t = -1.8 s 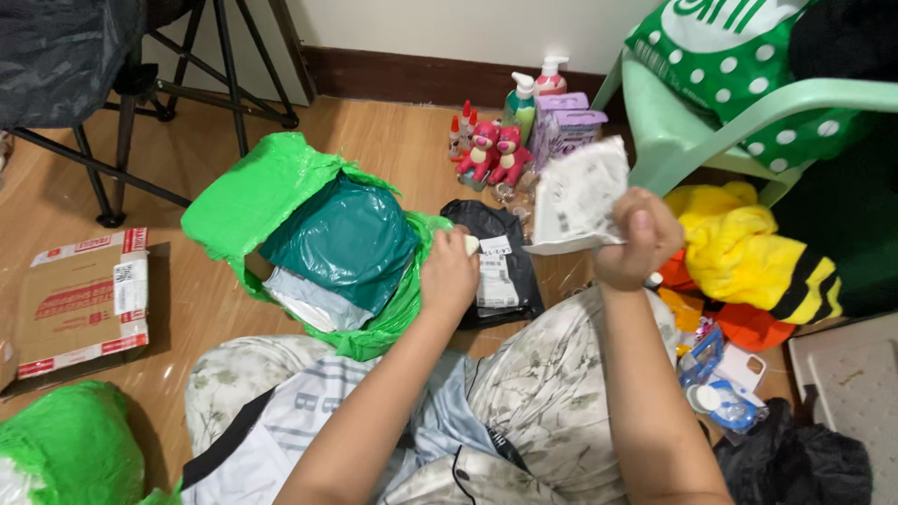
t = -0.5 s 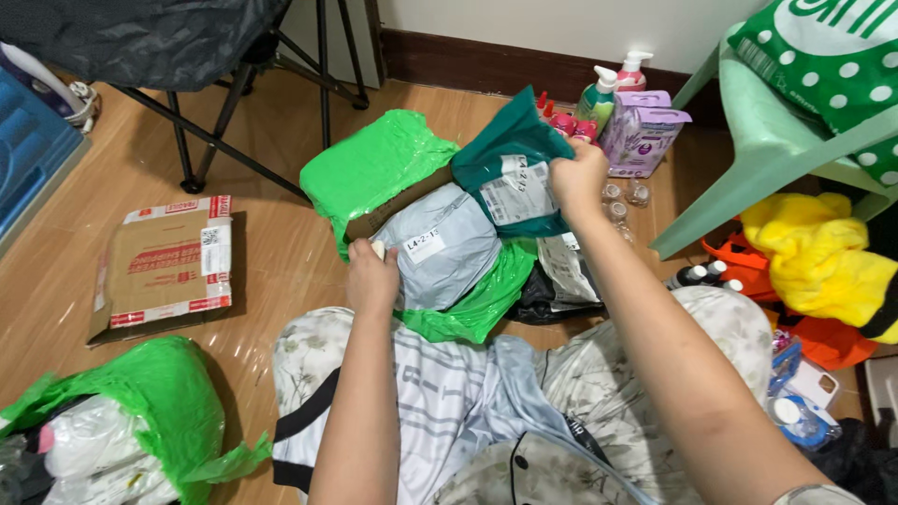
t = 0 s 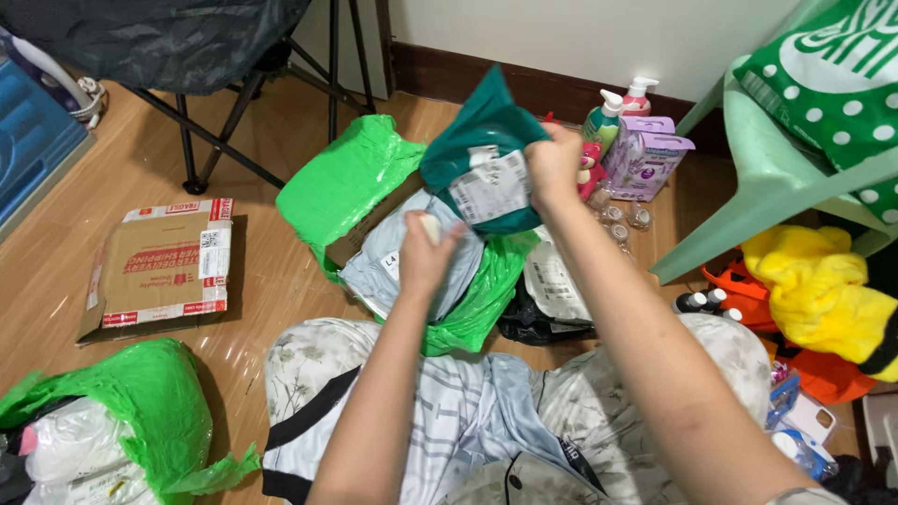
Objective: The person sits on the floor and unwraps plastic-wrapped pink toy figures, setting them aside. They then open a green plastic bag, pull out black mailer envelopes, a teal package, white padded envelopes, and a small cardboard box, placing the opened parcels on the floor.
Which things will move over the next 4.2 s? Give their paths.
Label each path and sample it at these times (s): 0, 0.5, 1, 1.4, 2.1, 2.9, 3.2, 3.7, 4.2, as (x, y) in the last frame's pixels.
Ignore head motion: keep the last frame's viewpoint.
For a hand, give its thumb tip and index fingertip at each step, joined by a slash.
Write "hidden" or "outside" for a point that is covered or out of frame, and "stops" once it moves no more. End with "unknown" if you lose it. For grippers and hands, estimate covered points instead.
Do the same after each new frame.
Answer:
teal package: (484, 161) (551, 110) (640, 225) (555, 288) (607, 314) stops
light gray package: (407, 264) (407, 264) (407, 264) (407, 264) (445, 239) (574, 248) (568, 266) (570, 258) (570, 258)
black mailer with white label: hidden hidden hidden hidden (442, 263) (442, 263) (442, 263) (446, 208) (398, 304)
white padded envelope: hidden hidden hidden hidden hidden (421, 244) (422, 262) (463, 281) (356, 206)
small white cutter: (431, 226) (395, 215) (397, 224) (398, 227) (398, 235) (410, 240) (420, 240) (419, 245) (283, 243)
left hand: (462, 230)/(428, 223) (433, 226)/(391, 209) (422, 228)/(391, 215) (436, 254)/(385, 227) (428, 224)/(408, 228) (431, 255)/(402, 236) (440, 253)/(418, 232) (464, 257)/(431, 241) (315, 221)/(293, 231)
right hand: (528, 154)/(521, 132) (611, 103)/(619, 98) (692, 227)/(694, 224) (540, 255)/(540, 227) (453, 236)/(470, 210) (595, 253)/(580, 214) (541, 312)/(533, 257) (478, 246)/(477, 233) (405, 293)/(424, 275)

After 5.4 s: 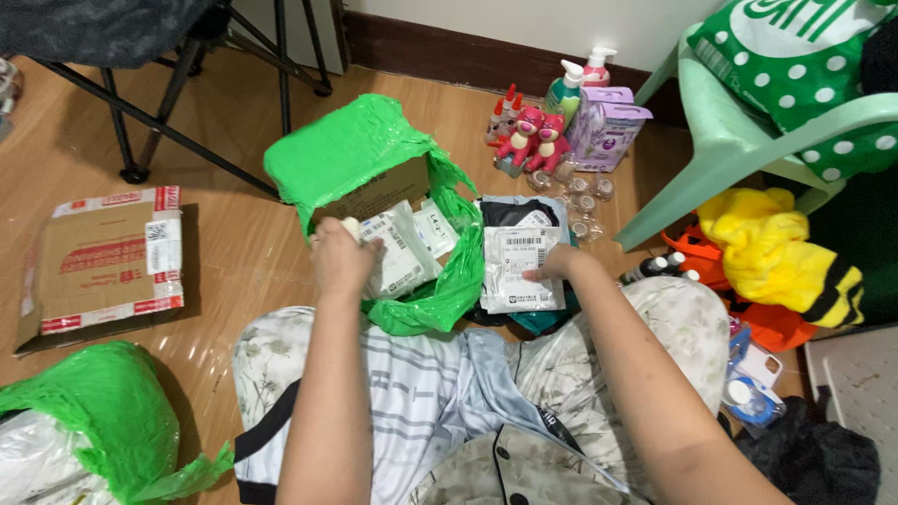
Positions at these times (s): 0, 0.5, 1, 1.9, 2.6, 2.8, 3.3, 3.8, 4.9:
white padded envelope: (522, 269) (516, 289) stops
puffy white package: (396, 252) (398, 252) (374, 257) (545, 242) (528, 232) stops
long flat white envelope: (435, 229) (435, 229) (435, 229) (435, 229) (435, 229) (395, 243) (392, 249) (393, 243) (491, 122)
small white cutter: (351, 227) (368, 233) (336, 233) (311, 224) (354, 227) (365, 228) (336, 231) (328, 229) (357, 243)
left hand: (380, 241)/(336, 224) (394, 274)/(356, 237) (361, 241)/(344, 233) (336, 228)/(313, 235) (386, 252)/(365, 224) (375, 245)/(351, 227) (362, 247)/(331, 233) (343, 245)/(321, 235) (383, 251)/(354, 245)
right hand: (528, 281)/(554, 261) (471, 244)/(490, 196) (374, 279)/(388, 237) (542, 244)/(572, 209) (480, 240)/(489, 210) (413, 249)/(428, 213) (423, 237)/(438, 222) (433, 224)/(427, 198) (540, 89)/(526, 107)

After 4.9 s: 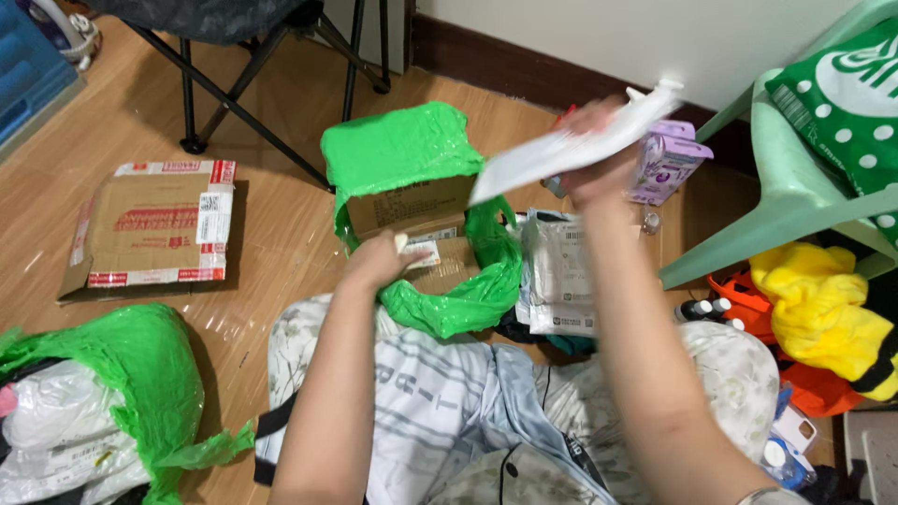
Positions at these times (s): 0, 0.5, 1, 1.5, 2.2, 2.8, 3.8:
green plastic bag: (400, 151) (393, 148) (411, 150) (408, 149) (427, 296) (503, 255) (413, 274)
long flat white envelope: (575, 144) (719, 230) (641, 292) stops
small cardboard box: (439, 264) (439, 264) (439, 264) (429, 259) (406, 227) (410, 255) (728, 79)
large printed cardboard box: (410, 205) (410, 205) (410, 205) (410, 205) (410, 205) (418, 170) (376, 181)
small white cutter: (400, 243) (385, 241) (383, 238) (386, 251) (339, 235) (346, 216) (300, 217)
left hand: (426, 254)/(396, 244) (409, 236)/(381, 238) (402, 249)/(378, 239) (393, 266)/(379, 258) (347, 247)/(334, 239) (389, 233)/(354, 229) (339, 237)/(308, 237)
right hand: (618, 115)/(599, 132) (715, 198)/(733, 185) (662, 247)/(676, 235) (441, 256)/(469, 259) (427, 243)/(441, 204) (442, 285)/(424, 266) (776, 123)/(844, 85)

